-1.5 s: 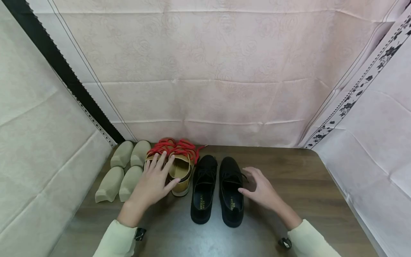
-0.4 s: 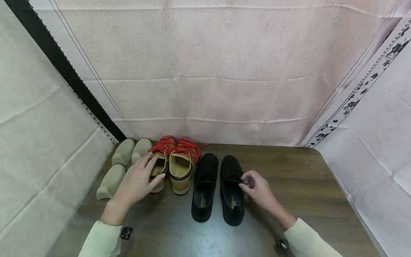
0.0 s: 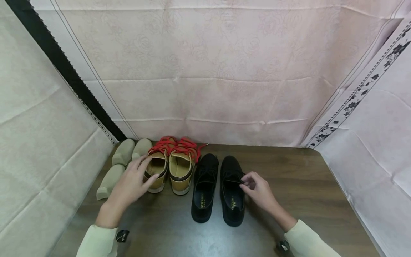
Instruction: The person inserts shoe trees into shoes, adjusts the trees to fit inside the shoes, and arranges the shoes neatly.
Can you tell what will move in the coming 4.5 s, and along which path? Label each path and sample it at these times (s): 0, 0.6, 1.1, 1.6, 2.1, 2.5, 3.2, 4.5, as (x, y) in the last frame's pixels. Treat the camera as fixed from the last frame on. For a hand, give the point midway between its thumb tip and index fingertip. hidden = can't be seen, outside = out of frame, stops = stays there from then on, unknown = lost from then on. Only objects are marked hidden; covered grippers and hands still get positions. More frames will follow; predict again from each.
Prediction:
beige shoe tree: (134, 179) (134, 179) (134, 179) (134, 179) (134, 180) (134, 180) (133, 179) (128, 167)
left hand: (154, 166) (142, 169) (135, 171) (133, 175) (132, 180) (131, 184) (127, 184) (120, 172)

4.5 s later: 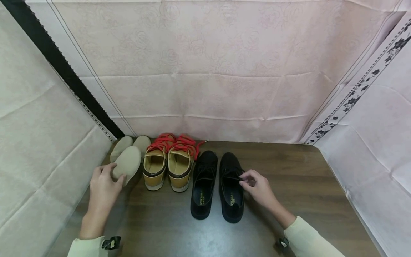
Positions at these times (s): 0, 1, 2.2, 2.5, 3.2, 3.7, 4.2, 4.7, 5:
beige shoe tree: (126, 165) (135, 154) (165, 154) (173, 157) (189, 162) (200, 171) (208, 181) (214, 188) (217, 191)
left hand: (118, 170) (125, 161) (154, 159) (163, 160) (179, 165) (190, 171) (199, 179) (207, 184) (210, 187)

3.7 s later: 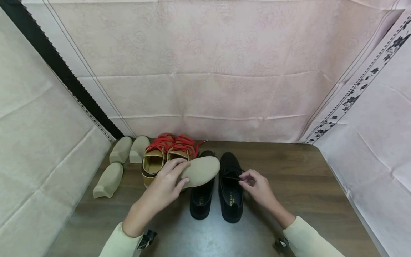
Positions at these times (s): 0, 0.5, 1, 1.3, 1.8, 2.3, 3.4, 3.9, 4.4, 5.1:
beige shoe tree: (199, 171) (207, 181) (213, 188) (216, 191) (219, 192) (223, 192) (230, 193) stops
left hand: (189, 171) (198, 179) (205, 184) (209, 187) (215, 189) (220, 189) (232, 193) (229, 190) (231, 190) (233, 187)

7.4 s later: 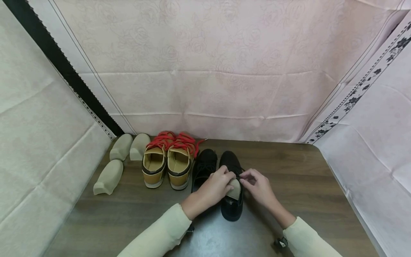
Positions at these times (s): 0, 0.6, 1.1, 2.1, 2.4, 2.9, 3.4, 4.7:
left hand: (234, 183) (234, 181) (234, 181) (232, 178) (232, 178) (232, 178) (233, 175) (232, 174)

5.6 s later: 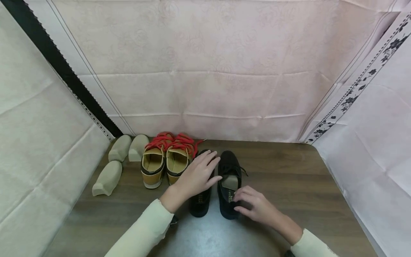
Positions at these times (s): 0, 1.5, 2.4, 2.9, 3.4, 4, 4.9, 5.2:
beige shoe tree: (230, 182) (231, 182) (243, 180) (252, 176) (261, 175) (270, 171) (281, 168) (286, 167)
black lace-up shoe: (229, 184) (231, 184) (242, 182) (251, 179) (259, 178) (269, 174) (280, 171) (284, 170)
left hand: (219, 167) (212, 173) (219, 173) (227, 172) (234, 175) (241, 180) (250, 184) (253, 185)
right hand: (232, 206) (231, 208) (247, 204) (257, 199) (266, 196) (274, 192) (284, 186) (290, 186)

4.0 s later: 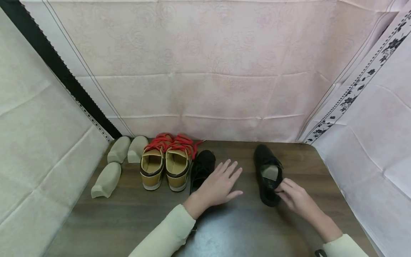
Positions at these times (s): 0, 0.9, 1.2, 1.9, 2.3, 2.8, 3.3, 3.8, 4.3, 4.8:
beige shoe tree: (270, 172) (281, 168) (285, 167) (292, 166) (296, 165) (300, 164) (302, 163) stops
black lace-up shoe: (268, 175) (280, 171) (283, 170) (290, 169) (294, 167) (297, 166) (299, 166) stops
left hand: (240, 181) (250, 185) (252, 185) (259, 188) (263, 190) (265, 192) unknown
right hand: (273, 193) (284, 187) (289, 187) (298, 184) (303, 182) (308, 182) (311, 181) (312, 180) (315, 181) (301, 178)

